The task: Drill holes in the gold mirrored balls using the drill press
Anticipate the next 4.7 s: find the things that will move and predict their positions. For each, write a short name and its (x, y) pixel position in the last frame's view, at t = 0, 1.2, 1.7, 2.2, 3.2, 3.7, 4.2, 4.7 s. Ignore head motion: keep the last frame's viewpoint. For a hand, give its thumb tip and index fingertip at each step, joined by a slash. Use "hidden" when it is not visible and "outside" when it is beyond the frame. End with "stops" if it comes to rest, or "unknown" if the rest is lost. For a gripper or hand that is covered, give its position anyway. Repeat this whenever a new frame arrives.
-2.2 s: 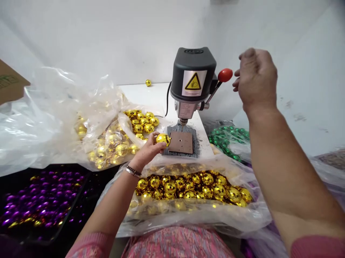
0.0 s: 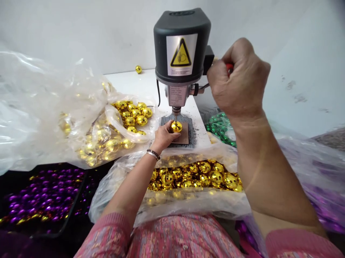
drill press lever with red knob: (216, 80) (213, 96) (216, 78) (214, 81) (210, 70) (209, 70) (212, 82) (209, 106)
gold mirrored ball: (141, 133) (141, 133) (143, 134) (145, 135) hidden (176, 127) stops
left hand: (179, 134)/(174, 119) (180, 134)/(175, 122) (147, 131)/(150, 126) (145, 138)/(142, 132) unknown
right hand: (214, 61)/(227, 66) (214, 88)/(210, 81) (226, 49)/(214, 51) (224, 51)/(213, 60) (223, 28)/(223, 40) (223, 28)/(224, 39) (221, 58)/(209, 62) (207, 106)/(206, 86)

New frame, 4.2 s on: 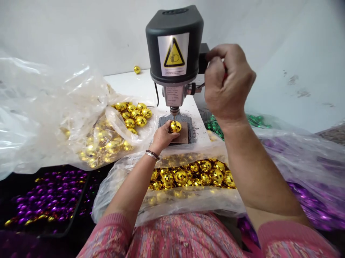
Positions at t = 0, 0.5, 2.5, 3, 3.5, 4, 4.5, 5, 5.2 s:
drill press lever with red knob: (209, 81) (206, 105) hidden hidden (209, 69) (209, 98) (206, 107) (201, 109) (211, 81)
gold mirrored ball: hidden hidden (166, 126) (172, 126) stops
left hand: (178, 134)/(172, 120) (178, 134)/(173, 121) (168, 130)/(165, 120) (173, 133)/(172, 122) (177, 134)/(176, 119) (177, 135)/(176, 120) (177, 135)/(176, 121) (178, 135)/(179, 124) (177, 135)/(176, 126)
right hand: (215, 57)/(204, 61) (204, 106)/(203, 85) unknown

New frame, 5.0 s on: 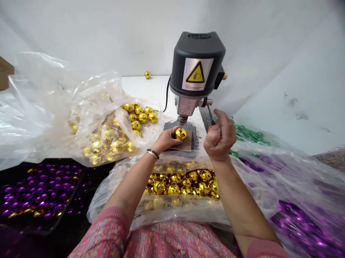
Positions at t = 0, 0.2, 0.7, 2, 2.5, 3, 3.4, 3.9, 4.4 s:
drill press lever with red knob: (212, 120) (223, 96) (224, 91) (223, 93) (220, 96) (223, 106) (217, 118) (210, 121) (222, 94)
gold mirrored ball: hidden hidden hidden (174, 133) (178, 132) (180, 133) (180, 133) (180, 134) (178, 148)
left hand: (183, 142)/(184, 131) (182, 141)/(181, 132) (154, 116)/(157, 112) (177, 137)/(175, 130) (181, 137)/(178, 129) (182, 139)/(180, 127) (183, 140)/(182, 128) (183, 141)/(183, 131) (179, 157)/(181, 140)
right hand: (216, 126)/(213, 108) (240, 81)/(227, 69) (243, 63)/(223, 63) (233, 68)/(218, 73) (233, 71)/(216, 73) (224, 100)/(215, 90) (216, 119)/(213, 101) (212, 128)/(208, 112) (241, 70)/(220, 68)

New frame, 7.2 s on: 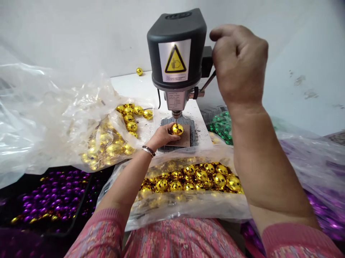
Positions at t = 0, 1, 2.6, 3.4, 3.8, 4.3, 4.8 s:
drill press lever with red knob: hidden (203, 112) (214, 76) (214, 67) (212, 70) (212, 70) (212, 104)
gold mirrored ball: (148, 114) (148, 114) (149, 113) (169, 129) (173, 129) (177, 130) (178, 131)
left hand: (180, 138)/(178, 125) (181, 139)/(180, 129) (155, 115)/(153, 115) (171, 130)/(170, 122) (176, 133)/(173, 123) (180, 137)/(177, 124) (181, 137)/(178, 125)

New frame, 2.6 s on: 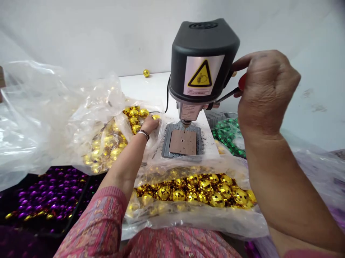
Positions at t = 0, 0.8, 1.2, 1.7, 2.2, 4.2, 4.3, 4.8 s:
drill press lever with red knob: (236, 91) (232, 80) (230, 82) (231, 83) (232, 119) (232, 91) (231, 92) (231, 94)
gold mirrored ball: (156, 118) (177, 138) (181, 136) (185, 139) (185, 139) hidden hidden hidden
left hand: (161, 119)/(158, 119) (179, 138)/(177, 128) (182, 141)/(179, 129) (186, 145)/(183, 130) (187, 145)/(185, 132) (143, 142)/(141, 135) (148, 141)/(147, 132) (153, 137)/(156, 132)
right hand: (260, 54)/(227, 68) (252, 38)/(224, 58) (261, 30)/(225, 57) (257, 33)/(226, 56) (233, 115)/(229, 89) (257, 60)/(226, 68) (257, 60)/(226, 68) (257, 64)/(226, 69)

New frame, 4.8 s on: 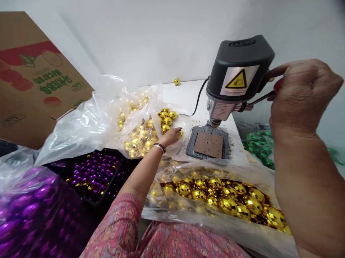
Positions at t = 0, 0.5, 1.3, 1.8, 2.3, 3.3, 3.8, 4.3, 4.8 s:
drill press lever with red knob: (268, 95) (270, 94) (268, 94) (270, 106) (261, 125) (267, 99) (267, 101) (268, 101) (271, 94)
gold mirrored ball: (180, 133) (194, 125) (207, 136) (209, 138) (210, 139) (204, 151) hidden hidden hidden
gold mirrored ball: hidden hidden (167, 129) (167, 129) (167, 129) (167, 129) (180, 131) (198, 133) (206, 136)
left hand: (180, 135)/(183, 131) (197, 127)/(195, 125) (209, 143)/(209, 135) (211, 146)/(211, 131) (212, 147)/(212, 133) (201, 163)/(209, 145) (169, 130)/(167, 126) (197, 130)/(198, 127) (210, 138)/(206, 133)
right hand: (298, 68)/(263, 73) (295, 63)/(269, 76) (292, 51)/(272, 75) (277, 90)/(263, 87) (262, 124)/(251, 109) (302, 71)/(267, 76) (300, 74)/(264, 81) (299, 72)/(266, 84) (293, 61)/(274, 81)

